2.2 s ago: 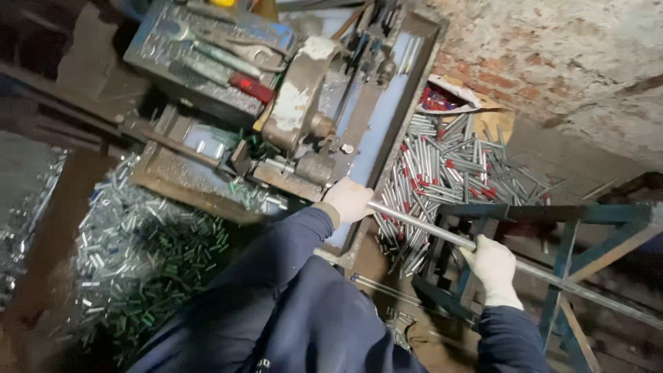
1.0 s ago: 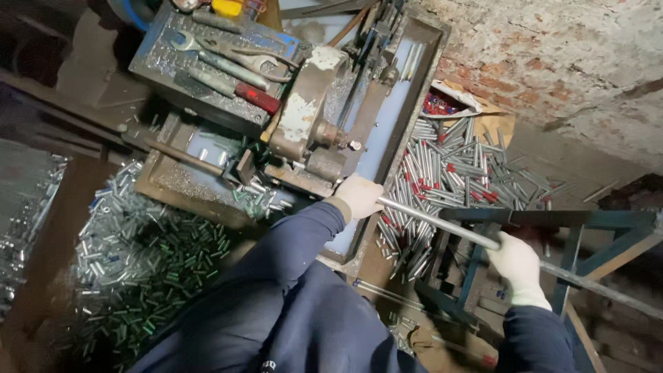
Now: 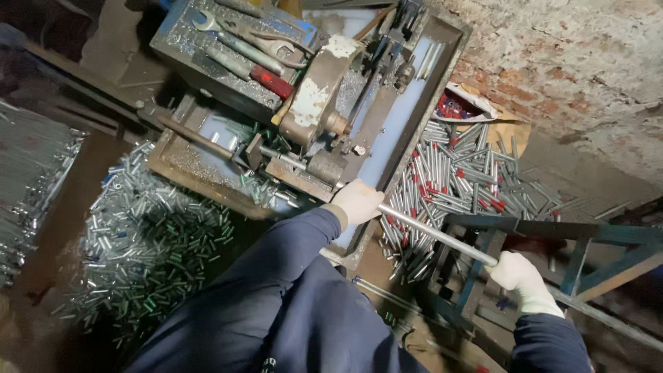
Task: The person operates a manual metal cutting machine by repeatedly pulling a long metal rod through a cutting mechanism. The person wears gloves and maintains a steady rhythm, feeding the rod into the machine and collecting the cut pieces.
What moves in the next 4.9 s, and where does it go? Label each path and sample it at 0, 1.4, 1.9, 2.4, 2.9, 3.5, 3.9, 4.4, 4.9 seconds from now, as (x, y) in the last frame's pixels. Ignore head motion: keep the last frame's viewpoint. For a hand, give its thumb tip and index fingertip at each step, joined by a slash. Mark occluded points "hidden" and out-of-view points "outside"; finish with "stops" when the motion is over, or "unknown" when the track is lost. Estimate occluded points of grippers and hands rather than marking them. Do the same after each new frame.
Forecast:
long metal rod: (470, 252) (464, 238) (465, 248) (468, 243) (467, 239) (468, 249) (467, 249) (466, 245) (464, 238)
left hand: (378, 214)/(375, 204) (386, 205)/(375, 200) (379, 215)/(372, 204) (387, 209)/(379, 202) (387, 205)/(379, 198) (379, 213)/(373, 201) (381, 210)/(374, 201) (388, 209)/(380, 202) (386, 204)/(377, 196)
right hand: (485, 265)/(499, 268) (492, 260)/(497, 255) (469, 257)/(478, 256) (478, 253)/(489, 258) (475, 252)/(486, 252) (482, 262)/(490, 261) (480, 260)/(490, 263) (486, 253)/(491, 260) (474, 252)/(489, 250)

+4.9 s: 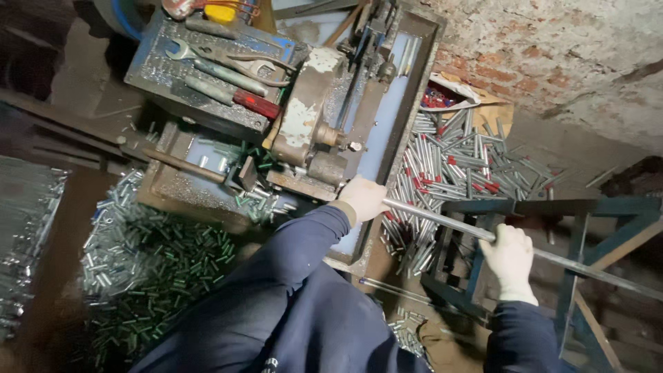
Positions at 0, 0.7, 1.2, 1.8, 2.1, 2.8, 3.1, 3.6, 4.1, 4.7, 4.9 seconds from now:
long metal rod: (470, 230) (472, 237) (469, 227) (480, 242) (472, 242) (472, 237) (472, 233) (473, 230) (476, 244) (474, 227) (476, 228)
right hand: (482, 242)/(495, 238) (478, 249)/(491, 249) (481, 237)/(496, 240) (509, 251)/(512, 249) (486, 250)/(494, 248) (492, 246)/(502, 250) (492, 237)/(497, 245) (485, 243)/(498, 240) (480, 251)/(494, 253) (489, 236)/(503, 239) (488, 239)/(496, 234)

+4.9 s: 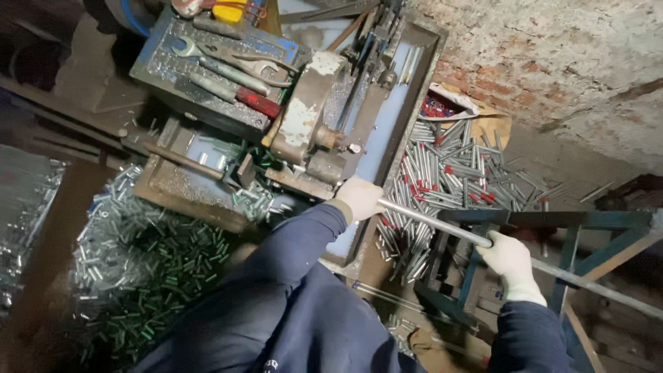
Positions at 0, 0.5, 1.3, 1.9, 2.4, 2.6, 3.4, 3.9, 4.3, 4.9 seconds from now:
long metal rod: (468, 236) (474, 250) (469, 248) (468, 242) (471, 240) (470, 240) (466, 245) (461, 234) (466, 237) (466, 247)
right hand: (480, 248)/(488, 244) (498, 263)/(502, 264) (486, 263)/(495, 264) (489, 258)/(498, 260) (486, 248)/(493, 245) (473, 253)/(485, 246) (473, 256)/(486, 256) (478, 245)/(491, 247) (486, 250)/(492, 243) (480, 259)/(489, 257)

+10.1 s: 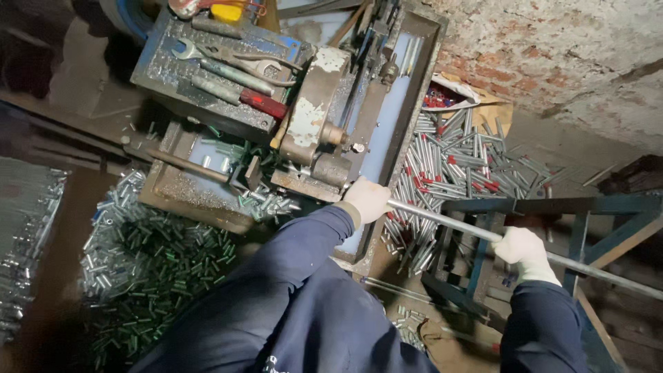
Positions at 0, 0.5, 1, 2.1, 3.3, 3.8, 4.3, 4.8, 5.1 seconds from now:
long metal rod: (474, 230) (474, 236) (473, 236) (481, 243) (479, 236) (477, 227) (476, 236) stops
right hand: (494, 244)/(505, 245) (480, 235)/(488, 235) (475, 244)/(488, 244) (496, 245)/(505, 244) (489, 244)/(503, 247) (492, 240)/(497, 231) (476, 239)/(492, 237) (480, 246)/(493, 245) (483, 241)/(494, 241)

